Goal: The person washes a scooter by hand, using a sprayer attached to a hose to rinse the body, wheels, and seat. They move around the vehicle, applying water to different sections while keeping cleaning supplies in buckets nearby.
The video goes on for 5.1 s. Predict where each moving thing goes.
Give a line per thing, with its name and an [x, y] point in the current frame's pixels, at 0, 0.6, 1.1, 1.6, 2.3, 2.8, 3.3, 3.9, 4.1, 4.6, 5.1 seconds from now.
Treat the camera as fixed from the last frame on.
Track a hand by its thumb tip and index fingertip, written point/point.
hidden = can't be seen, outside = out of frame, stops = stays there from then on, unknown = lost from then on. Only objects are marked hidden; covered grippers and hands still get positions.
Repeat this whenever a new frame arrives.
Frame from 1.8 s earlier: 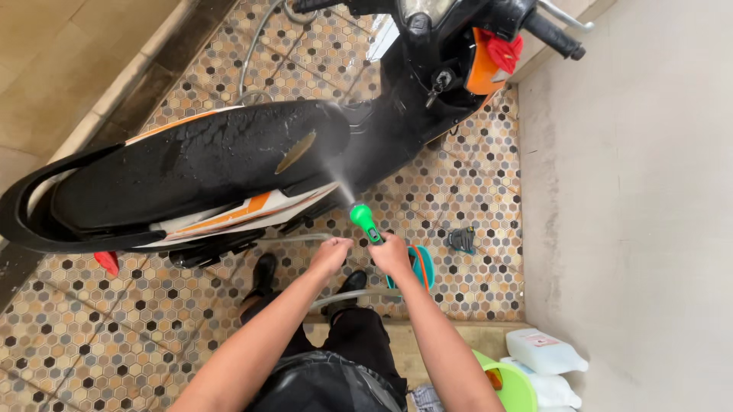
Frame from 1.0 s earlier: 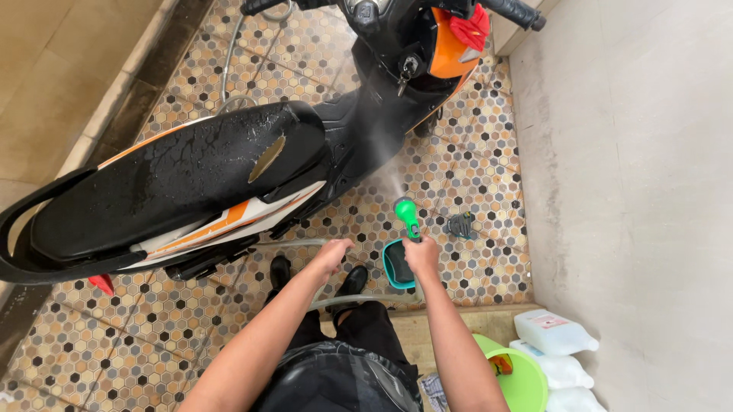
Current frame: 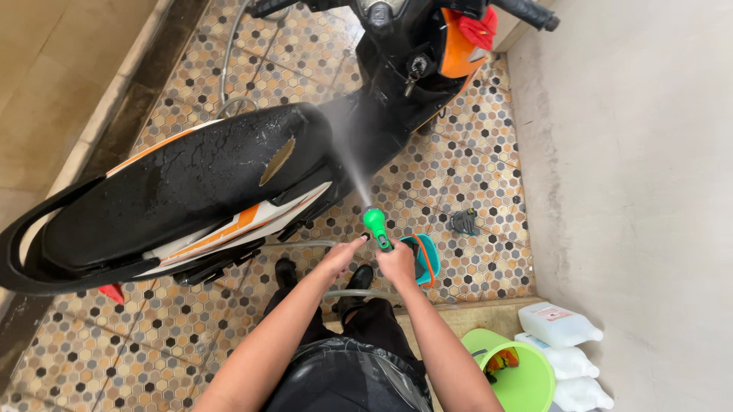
green spray nozzle: [377, 227] [418, 210] [285, 253] [112, 374] outside outside outside outside outside outside [232, 221]
translucent grey hose: [332, 245] [327, 245] [255, 291] [118, 407] outside outside outside outside outside outside [103, 331]
left hand: [364, 239]/[355, 250] [356, 244]/[350, 244] [264, 296]/[254, 290] [124, 397]/[141, 400] outside unknown
right hand: [376, 252]/[378, 250] [413, 239]/[413, 244] [303, 281]/[303, 274] [142, 377]/[144, 365] outside outside outside outside outside outside [238, 261]/[238, 256]

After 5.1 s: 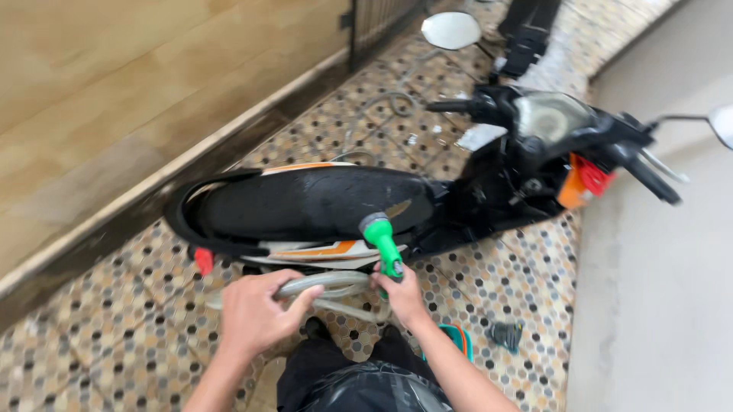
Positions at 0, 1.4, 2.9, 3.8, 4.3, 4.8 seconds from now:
green spray nozzle: [384, 243] [554, 333] [541, 329] [463, 277] [432, 302] [431, 297]
translucent grey hose: [315, 282] [499, 300] [519, 318] [478, 273] [454, 289] [452, 288]
left hand: [319, 289]/[308, 288] [513, 323]/[490, 312] [548, 342]/[515, 322] [492, 296]/[479, 300] [459, 321]/[452, 322] [456, 318]/[448, 319]
right hand: [374, 275]/[375, 271] [537, 350]/[535, 351] [526, 351]/[526, 347] [486, 264]/[478, 257] [525, 186]/[518, 198] [526, 188]/[520, 199]

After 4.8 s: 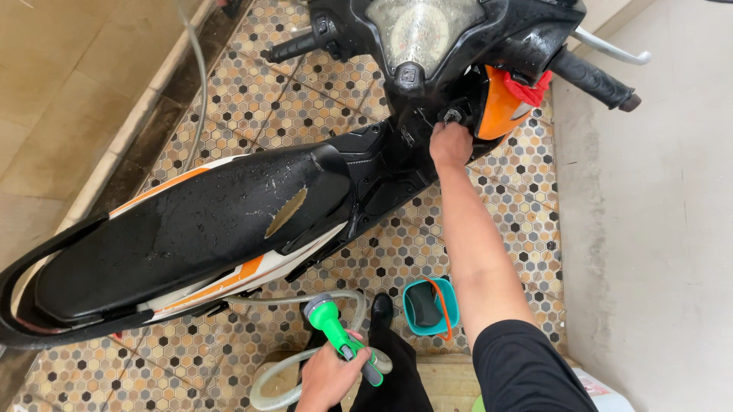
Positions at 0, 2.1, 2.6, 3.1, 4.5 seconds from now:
green spray nozzle: [332, 327] hidden hidden [385, 297] [465, 315]
translucent grey hose: [359, 304] hidden hidden hidden [376, 350]
bunch of scooter keys: [450, 120] hidden outside hidden hidden

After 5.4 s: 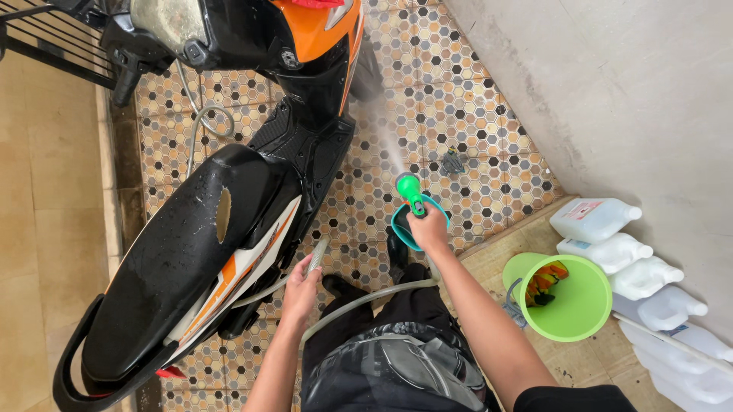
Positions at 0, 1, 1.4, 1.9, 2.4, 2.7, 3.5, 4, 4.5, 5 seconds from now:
green spray nozzle: [411, 193] [423, 189] [422, 175] [450, 155] [463, 148] [458, 139] [363, 174] [375, 171] [367, 194] [358, 225]
translucent grey hose: [320, 247] [322, 249] [314, 239] [312, 244] [317, 241] [315, 240] [296, 248] [291, 252] [294, 255] [297, 263]
left hand: [317, 271]/[312, 257] [322, 272]/[316, 257] [316, 260]/[306, 244] [315, 266]/[304, 250] [323, 259]/[309, 243] [320, 259]/[305, 243] [301, 271]/[290, 253] [297, 273]/[285, 255] [300, 278]/[288, 260] [305, 281]/[293, 265]
right hand: [409, 217]/[412, 216] [420, 211]/[423, 215] [420, 201]/[424, 207] [446, 179]/[448, 187] [459, 172]/[463, 186] [454, 164]/[458, 177] [370, 200]/[373, 200] [382, 200]/[383, 198] [374, 220]/[376, 218] [372, 246]/[373, 236]

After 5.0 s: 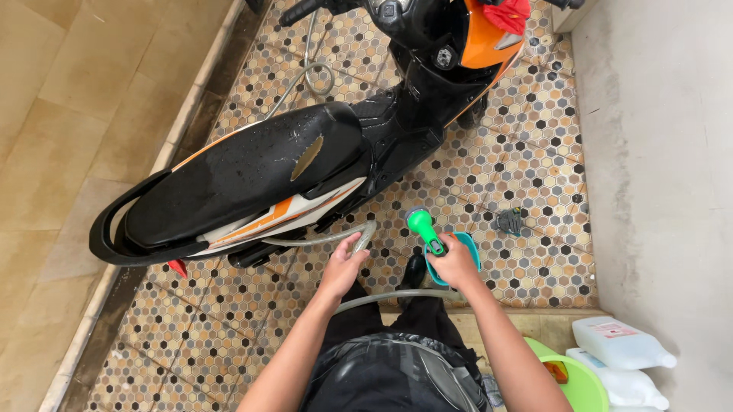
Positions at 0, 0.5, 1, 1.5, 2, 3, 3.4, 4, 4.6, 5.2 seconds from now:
green spray nozzle: [425, 230] [424, 229] [427, 232] [425, 229] [413, 225] [373, 230] [382, 239] [380, 241] [380, 251] [363, 263]
translucent grey hose: [365, 233] [365, 230] [369, 229] [369, 228] [373, 230] [330, 228] [331, 232] [332, 231] [333, 249] [331, 258]
left hand: [367, 252]/[358, 233] [365, 250]/[357, 232] [367, 249]/[359, 232] [368, 249]/[360, 232] [377, 250]/[369, 231] [325, 246]/[328, 230] [329, 250]/[333, 232] [326, 248]/[333, 232] [333, 263]/[336, 249] [326, 270]/[331, 259]
right hand: [428, 255]/[431, 247] [426, 255]/[429, 248] [430, 258]/[434, 253] [426, 255]/[430, 248] [412, 252]/[416, 242] [378, 254]/[379, 251] [384, 265]/[387, 264] [380, 268]/[382, 260] [379, 275]/[385, 272] [369, 287]/[373, 283]

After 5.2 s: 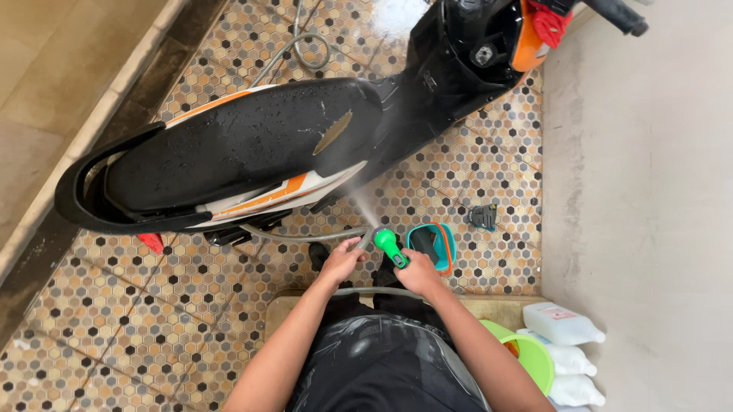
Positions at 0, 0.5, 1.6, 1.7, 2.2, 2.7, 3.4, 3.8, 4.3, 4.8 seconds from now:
green spray nozzle: [389, 246] [336, 255] [404, 223] [427, 222] [473, 222] [445, 199] [436, 205] [454, 215] [459, 198] [414, 206]
translucent grey hose: [363, 239] [314, 256] [379, 225] [397, 221] [410, 217] [389, 209] [385, 210] [394, 214] [394, 204] [372, 221]
left hand: [362, 251]/[359, 240] [310, 266]/[310, 254] [389, 238]/[382, 220] [414, 233]/[404, 215] [427, 228]/[414, 211] [400, 223]/[391, 207] [393, 223]/[385, 209] [410, 226]/[399, 210] [408, 213]/[397, 198] [387, 228]/[378, 218]
right hand: [397, 270]/[398, 266] [353, 274]/[355, 269] [411, 248]/[409, 245] [430, 249]/[429, 247] [467, 249]/[465, 250] [440, 227]/[440, 225] [432, 231]/[432, 232] [453, 239]/[451, 243] [456, 226]/[454, 229] [421, 232]/[418, 234]

